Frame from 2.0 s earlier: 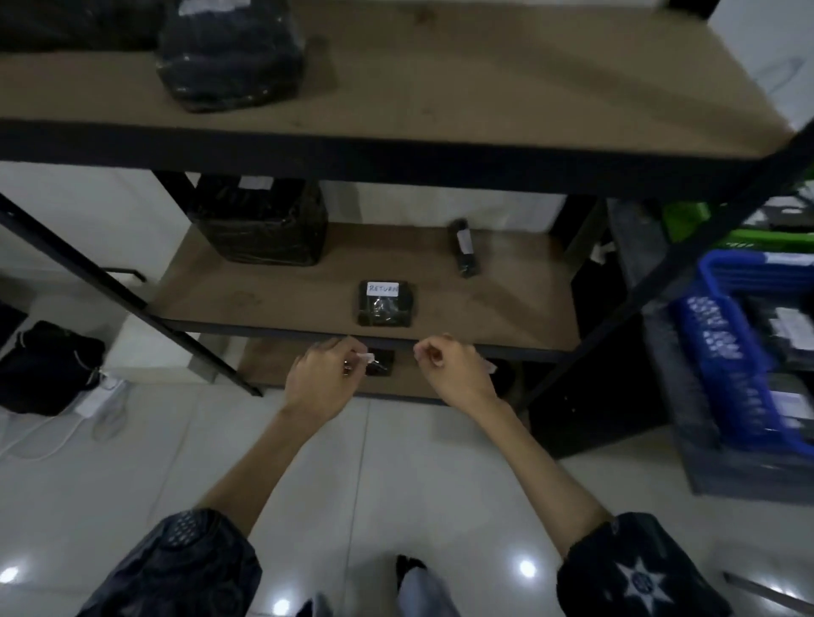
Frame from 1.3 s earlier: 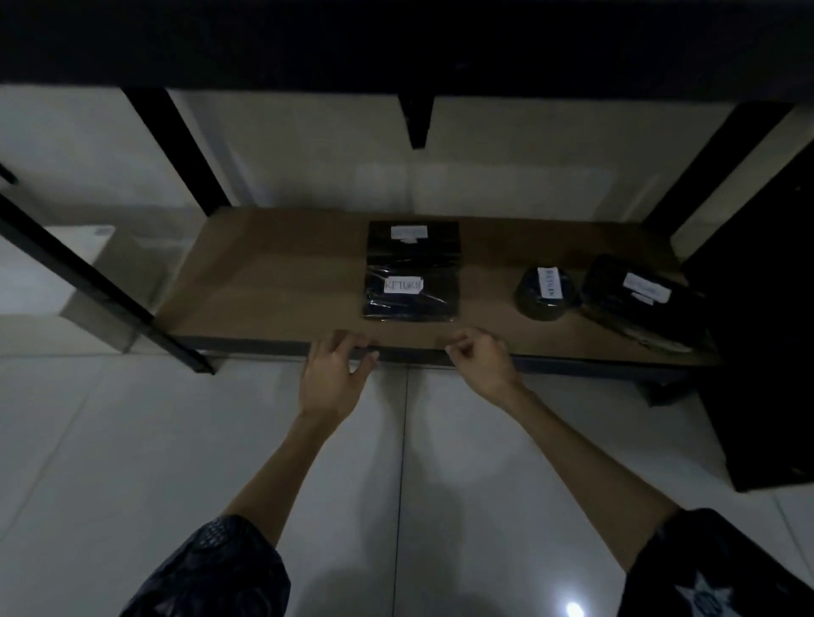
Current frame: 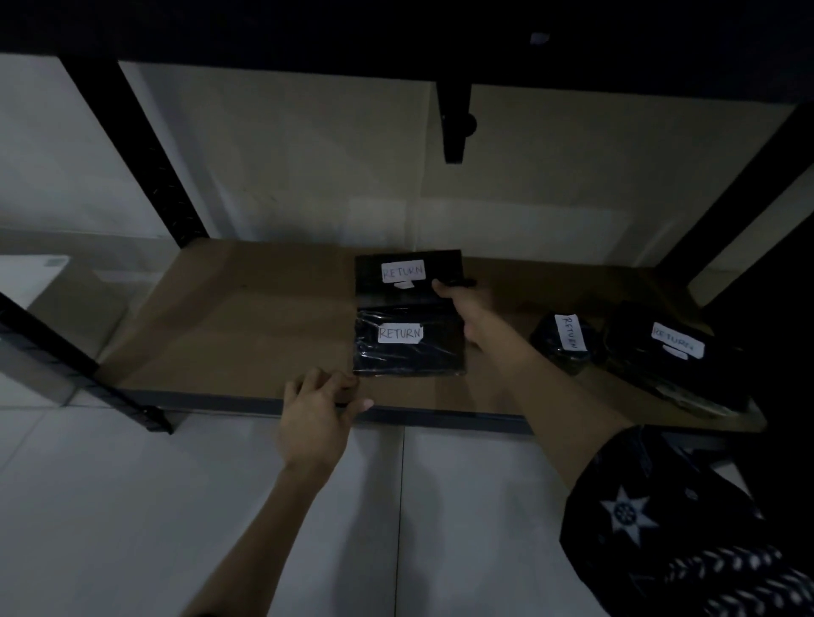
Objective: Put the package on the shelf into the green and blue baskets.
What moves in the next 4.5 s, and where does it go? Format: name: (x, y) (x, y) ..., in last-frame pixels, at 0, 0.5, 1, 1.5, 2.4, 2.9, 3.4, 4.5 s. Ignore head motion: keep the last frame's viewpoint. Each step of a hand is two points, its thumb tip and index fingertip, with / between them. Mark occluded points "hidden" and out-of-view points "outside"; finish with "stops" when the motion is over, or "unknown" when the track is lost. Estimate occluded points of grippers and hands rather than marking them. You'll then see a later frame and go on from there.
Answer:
flat black box with RETURN label: (408, 277) (445, 232) (636, 306) hidden hidden hidden hidden hidden
left hand: (367, 396)/(351, 379) (366, 400)/(350, 385) (395, 437)/(388, 419) unknown
right hand: (426, 286)/(445, 291) (457, 262)/(474, 258) (656, 345)/(685, 334) unknown

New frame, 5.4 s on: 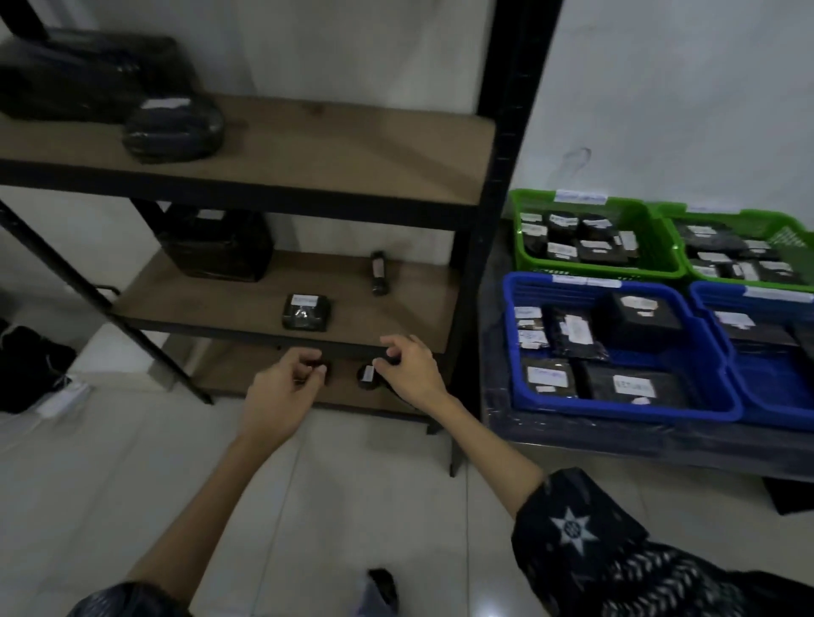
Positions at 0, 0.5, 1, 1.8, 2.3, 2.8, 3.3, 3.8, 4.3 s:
rounded black package in shiny plastic wrap: (405, 383) (405, 383) (405, 383) (405, 383) (405, 387) (397, 397) (371, 397) (331, 381) (371, 351)
left hand: (321, 368)/(318, 357) (299, 353)/(304, 347) (343, 407)/(348, 404) (375, 398)/(377, 394) (406, 386)/(390, 364) (395, 398)/(382, 375) (371, 390)/(359, 377) (326, 366)/(317, 361) (361, 329)/(356, 318)
right hand: (374, 359)/(379, 340) (332, 367)/(333, 362) (369, 417)/(372, 414) (398, 424)/(405, 413) (392, 431)/(406, 413) (397, 434)/(408, 421) (395, 425)/(398, 420) (381, 402)/(390, 395) (461, 367)/(470, 363)

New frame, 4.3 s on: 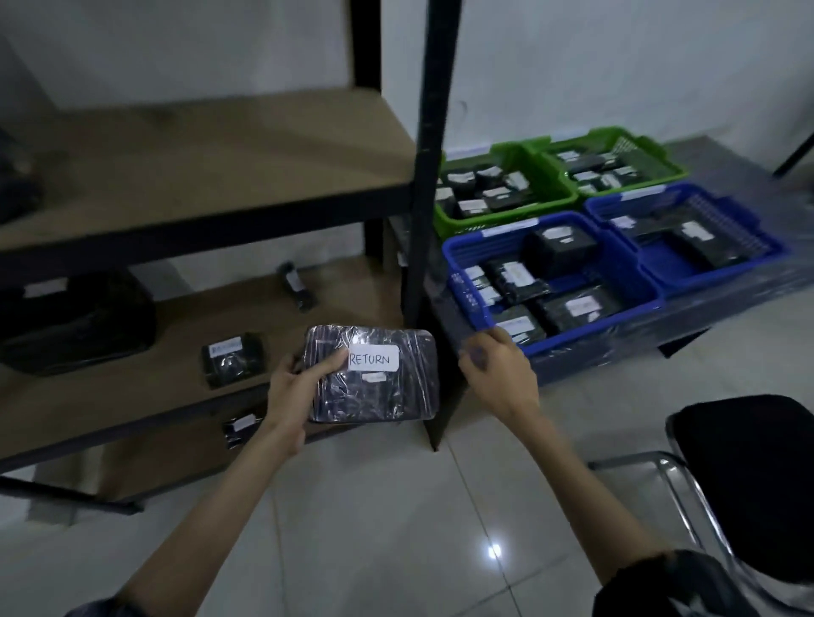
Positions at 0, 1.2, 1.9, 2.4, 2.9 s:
rounded black package in shiny plastic wrap: (371, 373) (656, 245) (660, 266) (652, 264) (661, 257)
left hand: (352, 354)/(330, 344) (674, 215)/(635, 227) (672, 253)/(637, 237) (700, 261)/(654, 235) (686, 246)/(663, 238)
right hand: (462, 349)/(465, 342) (771, 235)/(761, 230) (760, 239)/(754, 204) (758, 238)/(755, 202) (729, 221)/(718, 212)

